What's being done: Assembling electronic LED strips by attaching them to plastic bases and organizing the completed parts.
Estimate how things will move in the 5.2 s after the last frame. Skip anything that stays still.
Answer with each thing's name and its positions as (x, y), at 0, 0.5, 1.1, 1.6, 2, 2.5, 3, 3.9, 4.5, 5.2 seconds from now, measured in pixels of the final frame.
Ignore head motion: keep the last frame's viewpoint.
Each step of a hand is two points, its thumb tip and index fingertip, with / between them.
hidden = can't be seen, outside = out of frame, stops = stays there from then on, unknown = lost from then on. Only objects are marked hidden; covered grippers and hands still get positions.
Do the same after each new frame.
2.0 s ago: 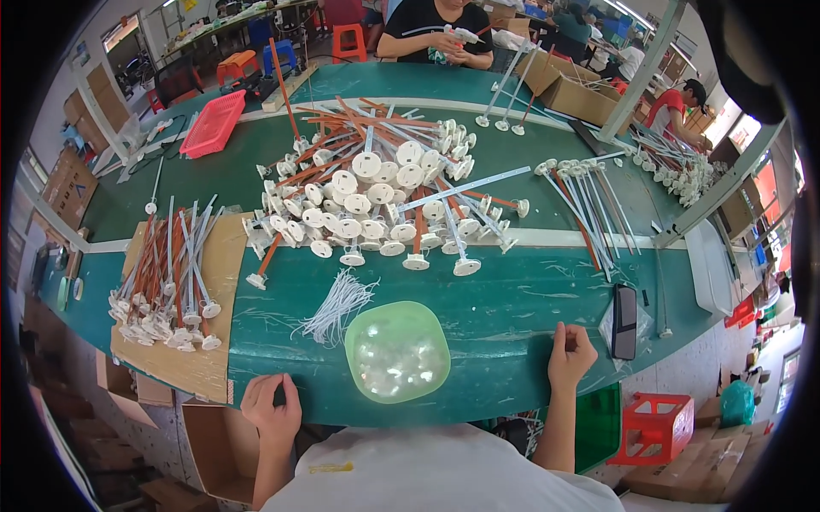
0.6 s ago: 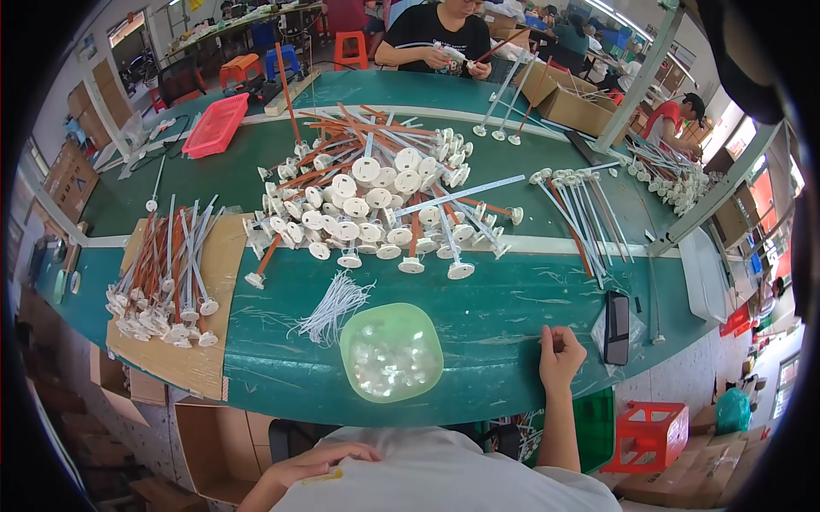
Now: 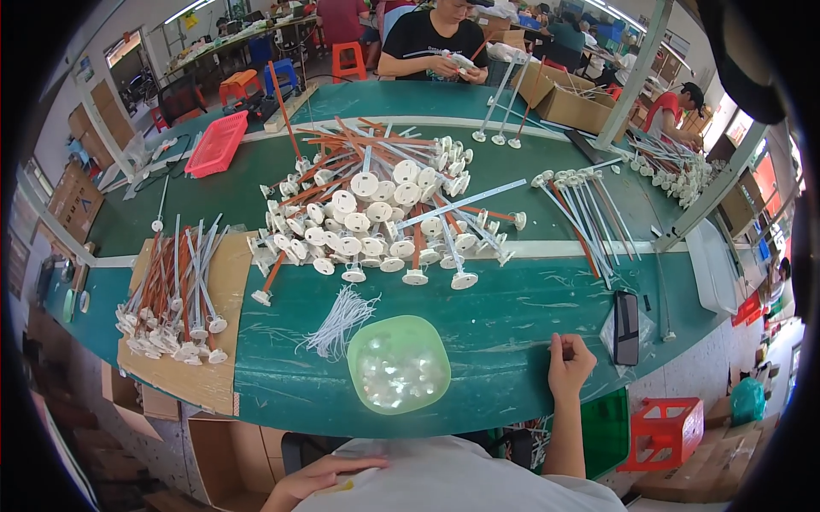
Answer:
white LED strip with round plastic base: (457, 205) (457, 205) (457, 205) (457, 205) (456, 204) (470, 200) (482, 217) (360, 127) (375, 136) (484, 161)
left hand: (343, 475)/(389, 467) (327, 445)/(335, 454) (305, 402)/(309, 403) (306, 406)/(298, 388) (304, 404)/(293, 384) (302, 404)/(288, 386) (364, 340)/(355, 309) (381, 231)/(394, 214) (391, 237)/(406, 204) (433, 304)/(453, 270)
right hand: (560, 335)/(561, 344) (561, 336)/(562, 344) (568, 335)/(566, 343) (569, 268)/(558, 277) (432, 213)/(432, 205) (440, 216)/(434, 214) (458, 259)/(452, 255) (506, 193)/(522, 159) (424, 246)/(425, 237) (492, 165)/(491, 146)

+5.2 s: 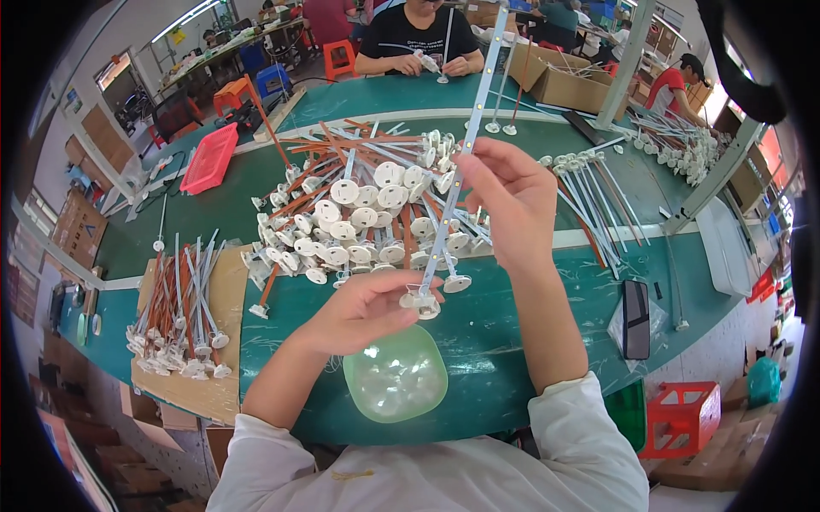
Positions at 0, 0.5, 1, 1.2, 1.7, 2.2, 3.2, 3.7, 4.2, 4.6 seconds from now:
white LED strip with round plastic base: (465, 156) (464, 159) (477, 159) (451, 159) (439, 169) (458, 167) (415, 145) (364, 166) (354, 172) (401, 171)
left hand: (417, 314)/(438, 277) (419, 306)/(435, 268) (415, 290)/(424, 256) (416, 290)/(425, 258) (407, 277)/(426, 259) (409, 298)/(431, 271) (392, 278)/(414, 251) (365, 281)/(392, 233) (372, 303)/(383, 241) (383, 317)/(386, 257)
right hand: (468, 161)/(468, 140) (481, 157)/(477, 151) (525, 143)/(514, 138) (565, 136)/(553, 128) (574, 141)/(575, 164) (496, 170)/(489, 162) (543, 146)/(544, 148) (492, 187)/(492, 174) (393, 282)/(397, 272) (399, 287)/(394, 277)

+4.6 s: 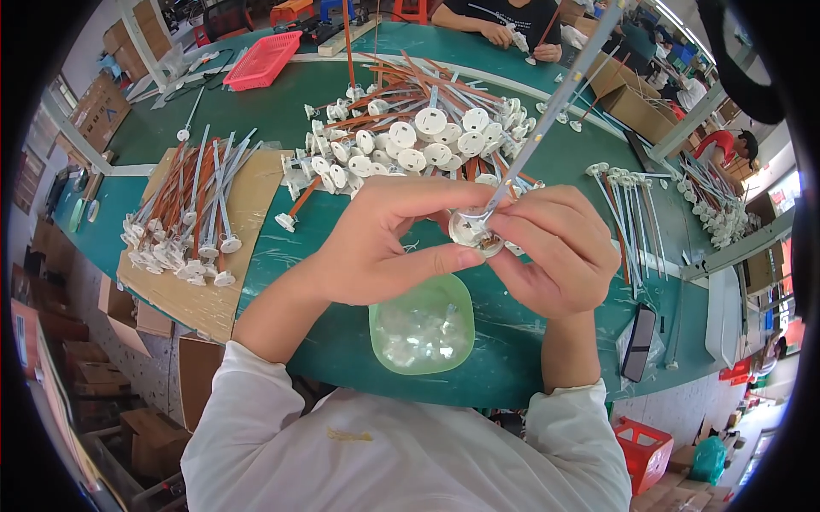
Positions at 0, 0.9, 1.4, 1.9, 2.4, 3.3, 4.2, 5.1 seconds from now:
white LED strip with round plastic base: (548, 118) (569, 189) (565, 204) (589, 204) (583, 174) (631, 223) hidden hidden
left hand: (471, 257)/(499, 195) (473, 308)/(509, 263) (486, 306)/(525, 247) (486, 260)/(518, 221) (482, 244)/(512, 210) (350, 125)/(367, 115) (157, 175)/(197, 126) (201, 172)/(211, 129)
right hand: (492, 231)/(508, 217) (526, 226)/(523, 227) (542, 223)/(532, 221) (541, 234)/(542, 217) (529, 218)/(522, 209) (622, 196)/(621, 192) (592, 237)/(589, 228) (420, 115)/(442, 112)

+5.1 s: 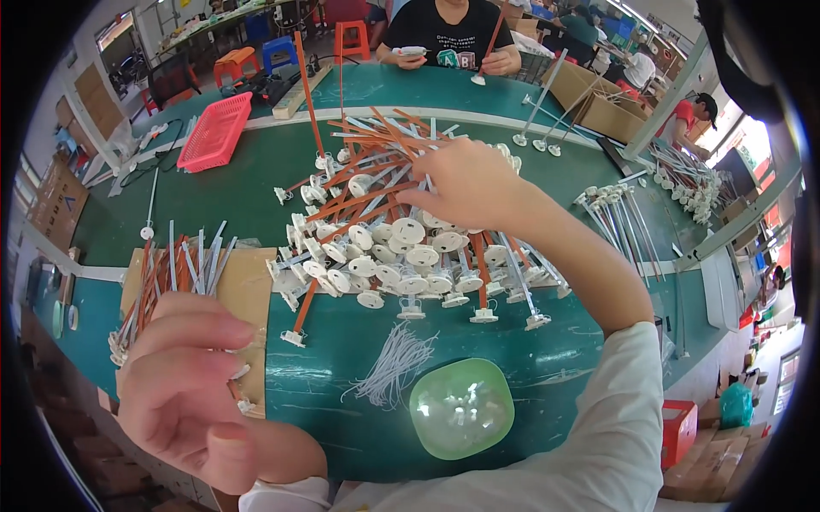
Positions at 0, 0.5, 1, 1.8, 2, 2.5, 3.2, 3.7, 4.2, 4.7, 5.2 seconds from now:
orange-backed LED strip with round plastic base: (435, 172) (435, 171) (484, 266) (547, 323) (545, 307) (535, 282) (433, 173) (452, 153) stops
left hand: (249, 455)/(206, 355) (367, 422)/(321, 354) (462, 321)/(461, 314) (533, 432)/(549, 388) (525, 431)/(544, 391) (512, 404)/(522, 373) (412, 369)/(414, 358) (417, 360)/(415, 357) (419, 354)/(416, 355) (427, 358)/(425, 357) (351, 441)/(342, 448)
right hand: (417, 198)/(439, 186) (436, 226)/(440, 207) (502, 353)/(516, 332) (541, 419)/(568, 414) (537, 421)/(559, 420) (531, 401)/(537, 400) (478, 233)/(470, 220) (535, 272)/(537, 250) (539, 298)/(543, 279) (577, 368)/(596, 355) (641, 385)/(645, 379)

